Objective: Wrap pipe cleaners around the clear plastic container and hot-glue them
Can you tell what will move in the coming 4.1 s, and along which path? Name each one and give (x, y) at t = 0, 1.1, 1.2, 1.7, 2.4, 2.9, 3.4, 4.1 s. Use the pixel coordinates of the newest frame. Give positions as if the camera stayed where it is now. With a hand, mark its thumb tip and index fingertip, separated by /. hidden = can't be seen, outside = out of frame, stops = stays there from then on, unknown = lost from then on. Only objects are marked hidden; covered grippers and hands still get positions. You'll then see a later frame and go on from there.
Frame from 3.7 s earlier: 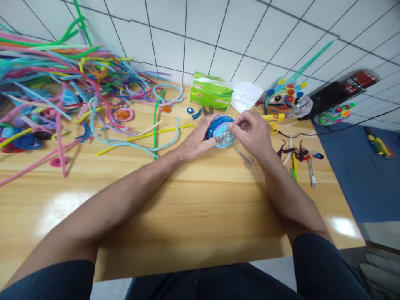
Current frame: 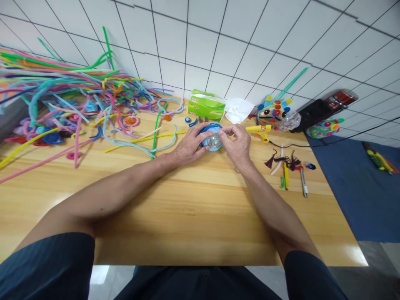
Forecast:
left hand: (209, 148)/(215, 133) (208, 148)/(213, 132) (208, 148)/(213, 132) (207, 148)/(212, 129) (204, 147)/(214, 131) (209, 146)/(215, 130) (211, 144)/(210, 128) (208, 143)/(207, 127)
right hand: (220, 131)/(221, 136) (225, 134)/(216, 131) (225, 135)/(215, 131) (221, 137)/(214, 131) (211, 142)/(214, 128) (222, 136)/(219, 128) (216, 138)/(219, 127) (212, 144)/(216, 126)

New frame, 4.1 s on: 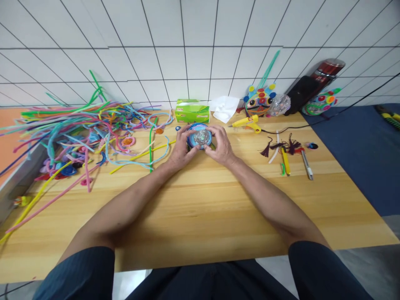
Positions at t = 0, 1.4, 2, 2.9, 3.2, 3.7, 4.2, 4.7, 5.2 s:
yellow hot glue gun: (249, 122) (249, 122) (249, 122) (248, 123) (248, 119) (227, 122) (224, 125) stops
right hand: (204, 146)/(203, 129) (209, 146)/(206, 130) (208, 146)/(206, 131) (243, 125)/(248, 125) (236, 132)/(243, 136) (218, 135)/(221, 135) stops

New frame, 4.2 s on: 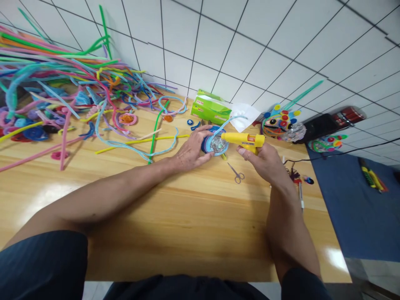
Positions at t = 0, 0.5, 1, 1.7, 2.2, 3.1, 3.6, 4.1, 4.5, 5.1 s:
yellow hot glue gun: (248, 140) (247, 140) (247, 139) (248, 139) (248, 139) (248, 139) (248, 138) (248, 138) (249, 139) (280, 129)
right hand: (237, 149)/(238, 149) (237, 149)/(239, 148) (236, 149)/(237, 147) (237, 148)/(238, 145) (236, 148)/(237, 145) (235, 147)/(236, 146) (235, 147)/(237, 146) (235, 147)/(236, 145) (235, 147)/(237, 146) (264, 136)/(266, 136)

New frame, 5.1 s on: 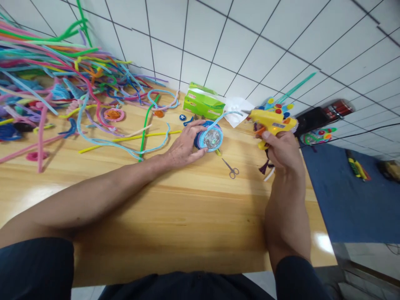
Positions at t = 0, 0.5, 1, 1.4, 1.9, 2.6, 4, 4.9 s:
yellow hot glue gun: (274, 122) (279, 125) (245, 135) stops
right hand: (257, 130)/(259, 130) (266, 131)/(266, 137) (233, 144)/(236, 142) (229, 145)/(233, 143) (231, 143)/(232, 142) (229, 144)/(232, 143) (229, 145)/(233, 144) (231, 144)/(234, 143)

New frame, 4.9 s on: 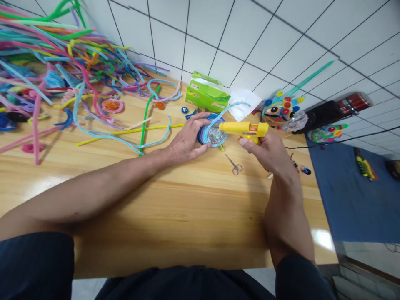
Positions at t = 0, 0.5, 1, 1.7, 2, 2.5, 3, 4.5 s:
yellow hot glue gun: (248, 129) (291, 114) (266, 128) stops
light blue pipe cleaner: (220, 115) (223, 114) (223, 114) (219, 122) (218, 123) stops
left hand: (210, 147)/(211, 124) (210, 147)/(211, 124) (209, 147)/(210, 123) (210, 147)/(214, 123) (210, 147)/(214, 123) (207, 138)/(213, 124) (210, 150)/(214, 121) (210, 148)/(216, 127)
right hand: (236, 139)/(239, 138) (273, 122)/(278, 123) (256, 129)/(259, 132) (215, 118)/(221, 120) (216, 122)/(221, 125) (216, 122)/(222, 126) (213, 121)/(222, 126) (212, 122)/(221, 127)

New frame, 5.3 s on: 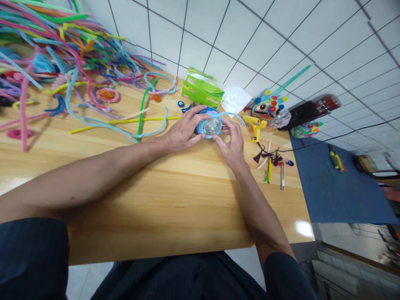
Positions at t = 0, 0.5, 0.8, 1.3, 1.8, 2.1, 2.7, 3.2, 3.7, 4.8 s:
right hand: (211, 135)/(217, 121) (208, 136)/(217, 120) (209, 138)/(218, 119) (208, 139)/(220, 119) (208, 138)/(220, 119) (208, 138)/(220, 118) (206, 136)/(209, 116) stops

